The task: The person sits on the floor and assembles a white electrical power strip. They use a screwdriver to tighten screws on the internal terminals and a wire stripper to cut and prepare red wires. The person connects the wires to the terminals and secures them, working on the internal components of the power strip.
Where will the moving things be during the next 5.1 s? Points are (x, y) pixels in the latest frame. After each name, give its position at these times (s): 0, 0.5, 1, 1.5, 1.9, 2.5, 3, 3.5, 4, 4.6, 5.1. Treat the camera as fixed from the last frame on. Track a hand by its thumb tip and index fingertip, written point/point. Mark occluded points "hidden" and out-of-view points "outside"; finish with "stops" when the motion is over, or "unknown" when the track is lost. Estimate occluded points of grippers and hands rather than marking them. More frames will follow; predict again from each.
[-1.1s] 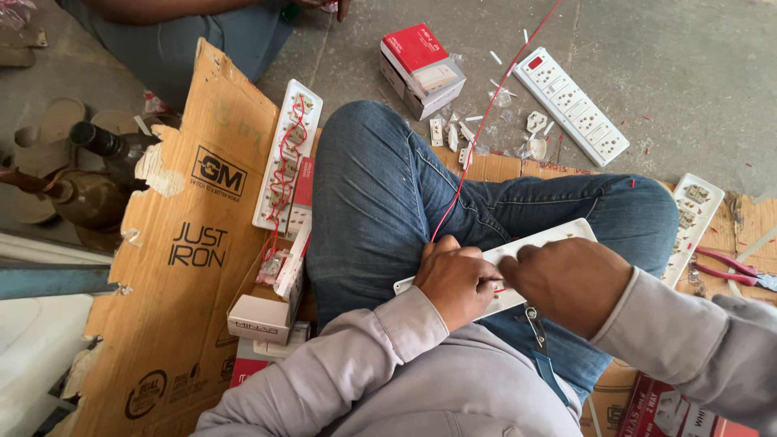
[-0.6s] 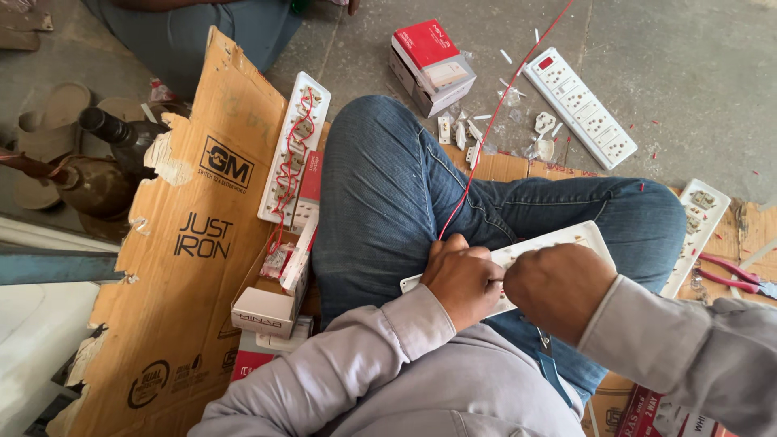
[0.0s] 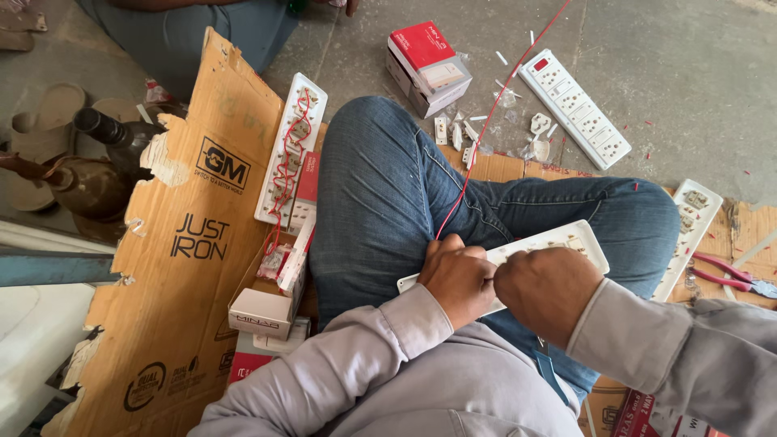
white power strip panel with exposed terminals: (501, 262) (502, 263) (511, 283) (517, 289) (521, 291) (519, 294) (522, 297) (533, 308) stops
yellow screwdriver: hidden hidden (535, 327) (502, 347) stops
blue-handled wire stripper: (543, 348) (543, 348) (543, 348) (543, 348) (543, 348) (543, 348) (560, 351) (575, 308) (571, 303) (574, 312) (598, 344)
long red wire: (471, 164) (473, 165) (477, 163) (502, 139) (538, 111) (570, 97) (569, 101) (563, 107) (561, 110) (577, 109) (628, 176)
left hand: (494, 281)/(488, 288) (497, 282)/(483, 291) (477, 291)/(488, 276) (494, 272)/(488, 273) (538, 251)/(541, 256) (538, 262)/(548, 258) (550, 255)/(554, 254) (555, 260)/(556, 257) (554, 260)/(554, 265) (562, 257)/(567, 265) (560, 307)/(567, 306)
right hand: (520, 294)/(525, 288) (519, 298)/(512, 289) (544, 331)/(553, 322) (527, 374)/(565, 286) (532, 400)/(554, 300) (542, 391)/(562, 317) (539, 381)/(578, 330) (584, 339)/(567, 310) (574, 332)/(568, 297) (578, 353)/(572, 301) (569, 379)/(608, 309)

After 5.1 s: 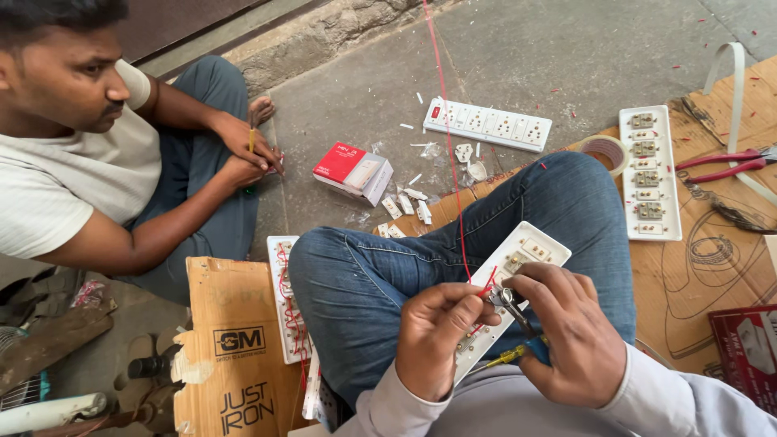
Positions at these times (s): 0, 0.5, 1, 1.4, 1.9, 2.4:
blue-handled wire stripper: (520, 316) (520, 312) (516, 313) (584, 262) (522, 310) (519, 307)
long red wire: (454, 176) (454, 178) (437, 177) (438, 171) (433, 180) (431, 184)
left hand: (474, 302)/(483, 296) (479, 306)/(483, 296) (508, 306)/(482, 302) (490, 291)/(457, 301) (483, 289)/(486, 283) (485, 290)/(487, 287)
right hand: (530, 357)/(511, 281) (529, 342)/(510, 276) (522, 340)/(512, 291) (573, 309)/(566, 253) (534, 340)/(517, 273) (531, 333)/(510, 278)

